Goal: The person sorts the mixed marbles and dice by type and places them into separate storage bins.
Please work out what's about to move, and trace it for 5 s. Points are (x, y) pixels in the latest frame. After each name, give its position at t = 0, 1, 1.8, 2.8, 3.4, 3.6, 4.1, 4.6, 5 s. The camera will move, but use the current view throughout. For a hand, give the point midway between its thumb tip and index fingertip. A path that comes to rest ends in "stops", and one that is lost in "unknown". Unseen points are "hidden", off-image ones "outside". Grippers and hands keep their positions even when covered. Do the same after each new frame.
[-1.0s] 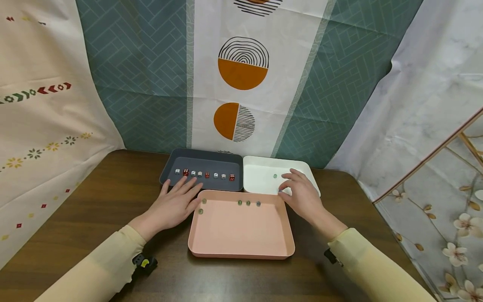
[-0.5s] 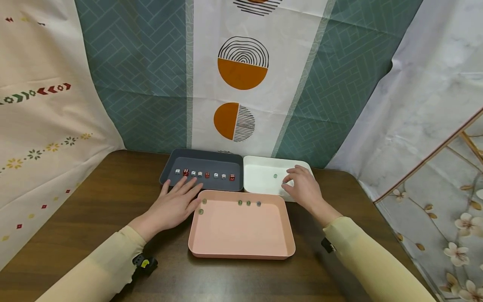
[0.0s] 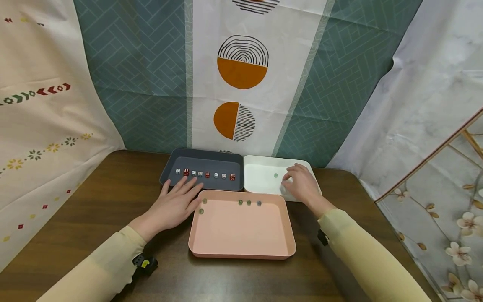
right hand: (283, 182) (281, 178) (280, 176) (282, 175) (280, 186) (276, 191) (271, 202) (264, 204) (262, 205)

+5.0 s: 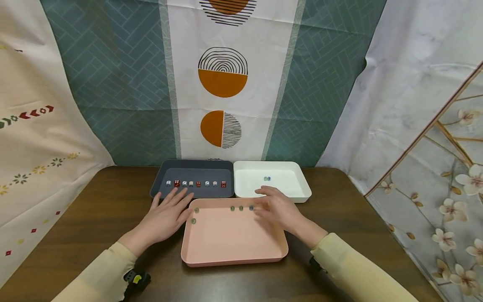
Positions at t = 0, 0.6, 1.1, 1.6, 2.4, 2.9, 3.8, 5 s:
blue-green glass marble: (251, 207) (251, 207) (251, 207) (251, 209) (251, 209) (251, 209) (264, 193) (276, 180)
right hand: (252, 208) (250, 210) (249, 212) (249, 213) (249, 213) (250, 213) (262, 197) (275, 182)

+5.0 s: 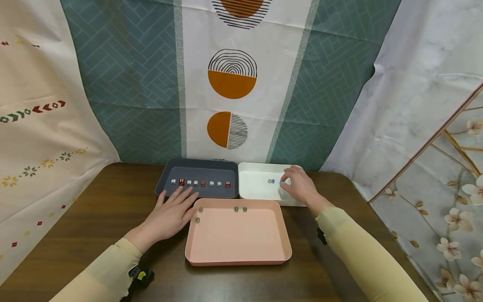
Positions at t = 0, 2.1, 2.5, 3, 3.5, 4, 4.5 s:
right hand: (280, 184) (276, 182) (276, 181) (277, 179) (275, 180) (269, 186) (264, 191)

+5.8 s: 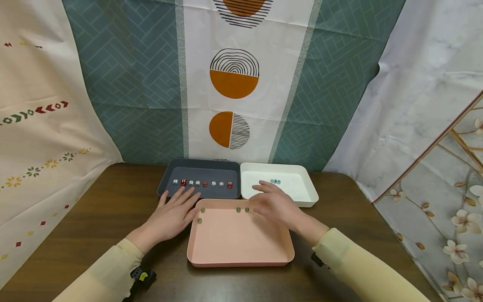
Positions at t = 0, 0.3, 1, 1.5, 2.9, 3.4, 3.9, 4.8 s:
green glass marble: (247, 210) (247, 210) (247, 210) (247, 210) (248, 211) (249, 213) (254, 210) (262, 205)
right hand: (250, 207) (249, 209) (246, 210) (246, 211) (248, 215) (249, 216) (251, 214) (261, 209)

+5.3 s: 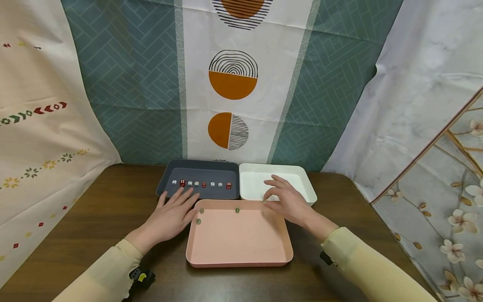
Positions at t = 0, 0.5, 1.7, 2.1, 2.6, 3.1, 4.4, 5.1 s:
green glass marble: (264, 200) (273, 194) (284, 185) (284, 184) stops
right hand: (263, 205) (272, 198) (283, 186) (284, 185) (282, 185) stops

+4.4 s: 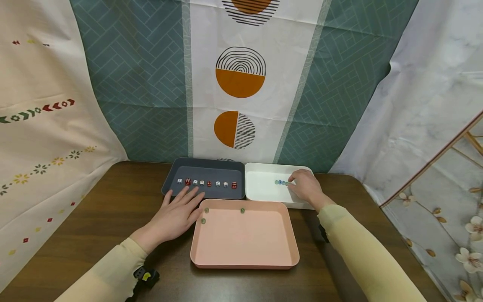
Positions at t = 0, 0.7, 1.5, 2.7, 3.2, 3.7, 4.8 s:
right hand: (288, 184) (286, 185) (275, 191) (254, 206) (246, 210) (243, 212) (241, 214)

